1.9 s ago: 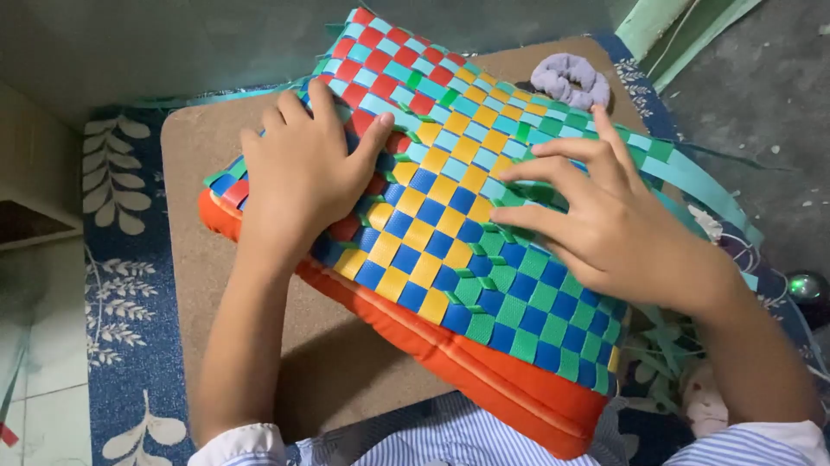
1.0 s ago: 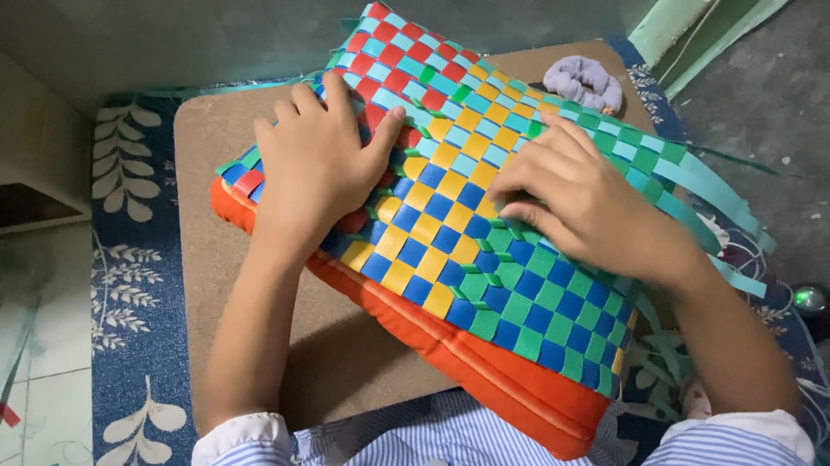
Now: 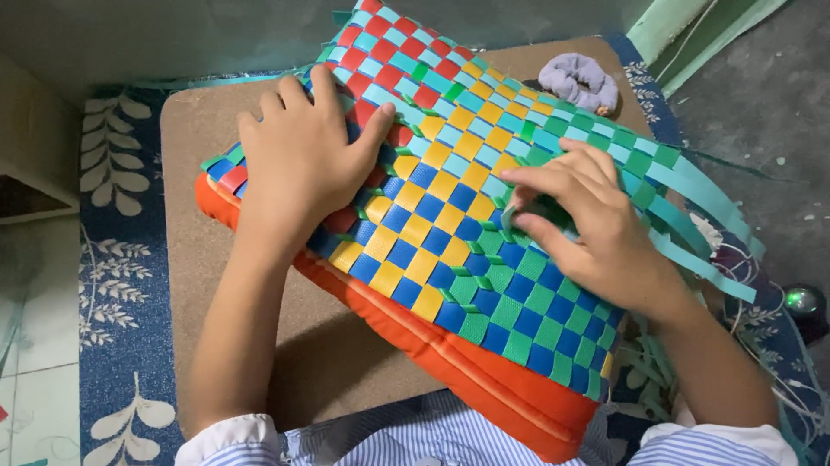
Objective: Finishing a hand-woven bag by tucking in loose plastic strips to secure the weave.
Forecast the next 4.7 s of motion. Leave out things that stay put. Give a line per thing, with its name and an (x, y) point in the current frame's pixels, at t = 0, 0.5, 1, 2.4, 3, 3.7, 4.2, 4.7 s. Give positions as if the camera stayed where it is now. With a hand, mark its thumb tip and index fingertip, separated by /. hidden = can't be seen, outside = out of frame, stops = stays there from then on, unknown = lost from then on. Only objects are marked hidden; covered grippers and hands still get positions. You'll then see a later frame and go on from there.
left hand: (389, 103)/(320, 70) (387, 101)/(318, 70) (384, 101)/(318, 69) (381, 99)/(319, 74) (381, 102)/(318, 74) (380, 101)/(319, 72) (376, 92)/(310, 67) (381, 97)/(311, 73)
right hand: (517, 223)/(504, 177) (497, 230)/(495, 202) (510, 229)/(497, 217) (511, 231)/(504, 211) (508, 235)/(501, 223) (521, 236)/(504, 222) (510, 248)/(491, 213) (516, 240)/(497, 213)

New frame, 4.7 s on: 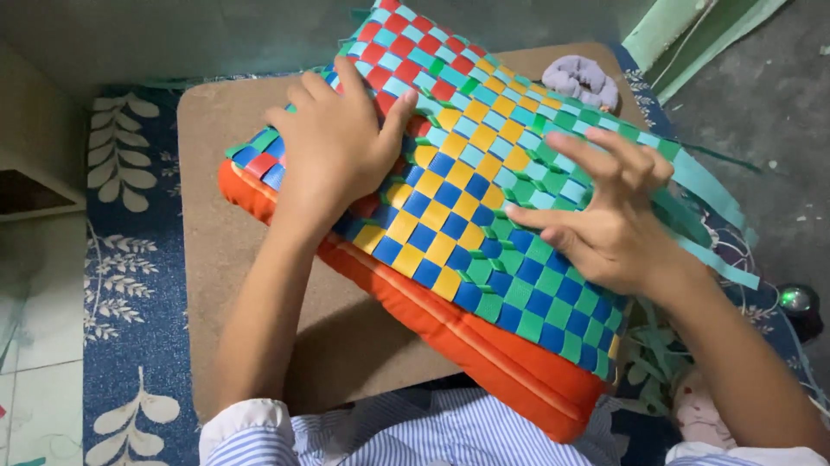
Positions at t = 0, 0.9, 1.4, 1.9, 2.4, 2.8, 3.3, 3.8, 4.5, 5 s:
multicolored woven plastic bag with orange insert: (458, 212) (462, 210) (459, 216) (461, 215) (463, 210) (467, 219) (476, 218) (469, 221) (462, 218) (453, 211)
left hand: (410, 89)/(344, 64) (413, 88)/(348, 63) (417, 87)/(349, 66) (418, 91)/(351, 62) (421, 84)/(351, 58) (426, 90)/(363, 62) (427, 88)/(368, 64) (429, 93)/(368, 62) (427, 91)/(365, 59) (363, 103)/(300, 110)
right hand: (533, 227)/(514, 204) (548, 230)/(528, 203) (538, 235)/(507, 208) (514, 204)/(476, 186) (506, 202)/(494, 187) (481, 202)/(501, 195) (463, 171)/(475, 159) (488, 194)/(478, 163) (498, 201)/(479, 172) (502, 205)/(482, 176)

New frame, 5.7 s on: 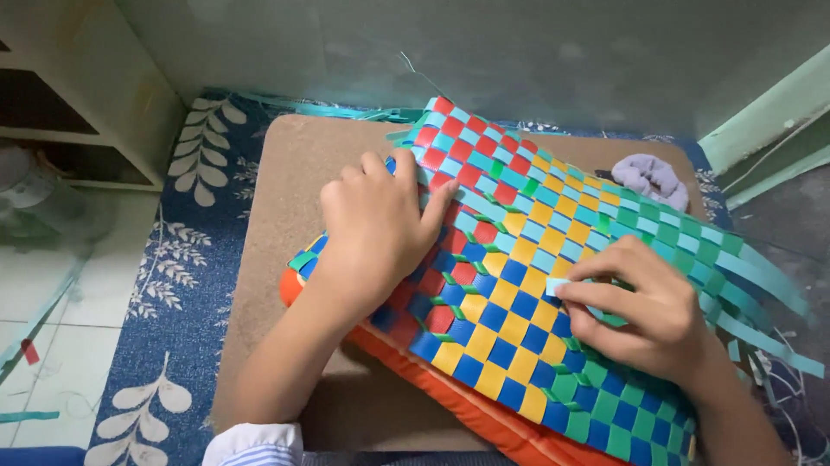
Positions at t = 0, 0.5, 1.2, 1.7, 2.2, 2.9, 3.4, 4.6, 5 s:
multicolored woven plastic bag with orange insert: (516, 293) (518, 293) (523, 290) (522, 288) (520, 286) (523, 289) (519, 296) (516, 309) (521, 315)
left hand: (451, 176)/(394, 173) (452, 172)/(396, 168) (452, 169)/(395, 165) (453, 170)/(393, 157) (445, 155)/(361, 126) (436, 170)/(396, 222) (433, 180)/(386, 236) (427, 206)/(372, 239) (382, 175)/(335, 209)
right hand: (573, 306)/(564, 292) (564, 302)/(559, 288) (551, 292)/(547, 283) (566, 295)/(554, 290) (562, 316)/(557, 297) (559, 320)/(537, 300) (576, 312)/(553, 299) (534, 288)/(511, 277) (526, 291)/(528, 287)

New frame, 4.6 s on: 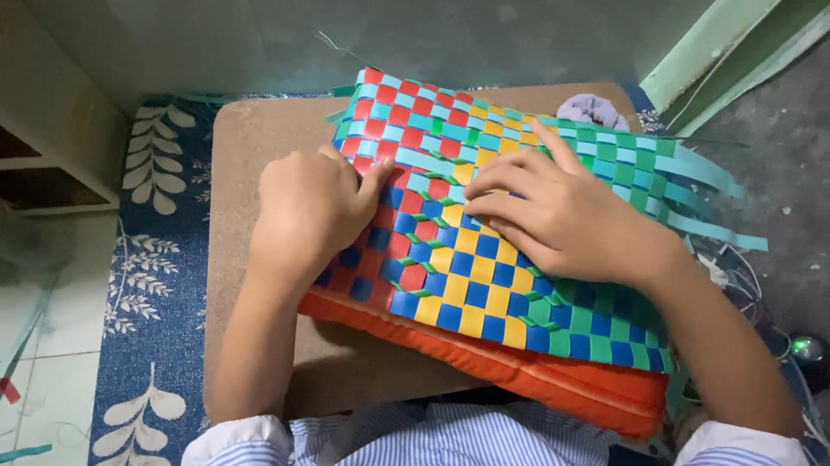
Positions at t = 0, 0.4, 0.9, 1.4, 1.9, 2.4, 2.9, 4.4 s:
left hand: (385, 151)/(332, 192) (334, 121)/(289, 164) (379, 130)/(338, 206) (381, 130)/(340, 203) (374, 133)/(331, 205) (380, 143)/(330, 201) (379, 133)/(332, 203) (384, 132)/(336, 200)
right hand: (497, 222)/(474, 213) (490, 227)/(492, 222) (479, 217)/(485, 217) (470, 210)/(482, 212) (476, 227)/(486, 217) (491, 225)/(494, 219) (490, 235)/(474, 212) (481, 243)/(476, 241)

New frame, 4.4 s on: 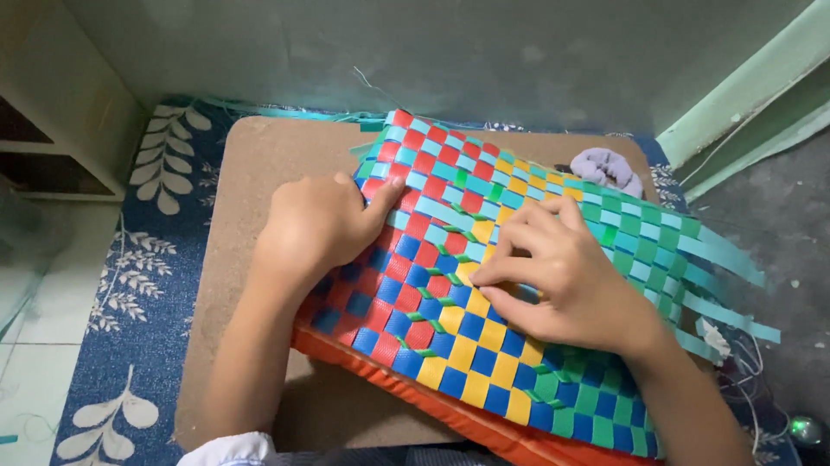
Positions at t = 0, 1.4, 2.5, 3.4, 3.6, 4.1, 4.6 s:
left hand: (399, 175)/(347, 235) (404, 173)/(351, 199) (403, 173)/(353, 199) (401, 172)/(356, 189) (403, 174)/(355, 201) (407, 175)/(358, 193) (408, 172)/(357, 189)
right hand: (486, 289)/(482, 288) (513, 310)/(494, 286) (511, 298)/(488, 288) (497, 286)/(486, 274) (483, 273)/(458, 258) (530, 306)/(507, 281) (485, 309)/(464, 274)

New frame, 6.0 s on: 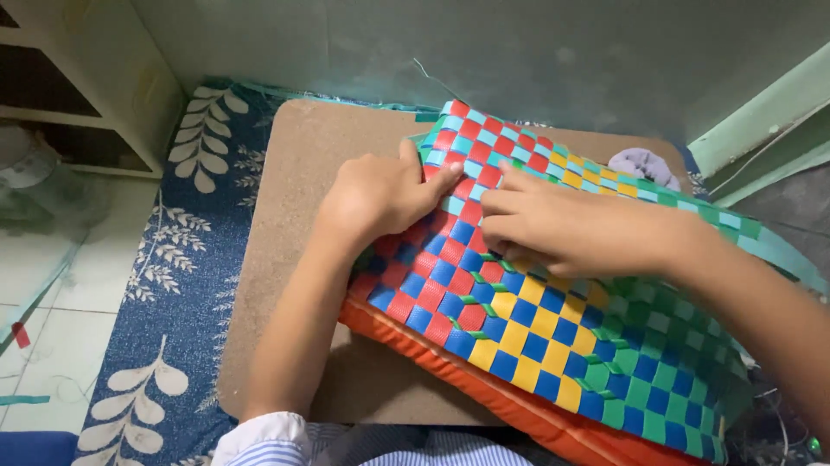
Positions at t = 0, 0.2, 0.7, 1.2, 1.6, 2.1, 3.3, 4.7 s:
left hand: (454, 162)/(400, 180) (452, 160)/(403, 177) (450, 158)/(402, 176) (452, 157)/(405, 174) (454, 154)/(405, 161) stops
right hand: (523, 256)/(506, 248) (530, 251)/(506, 243) (518, 249)/(505, 233) (533, 258)/(502, 243) (531, 243)/(513, 247) (506, 220)/(492, 221) (496, 254)/(494, 238) (494, 236)/(506, 243)

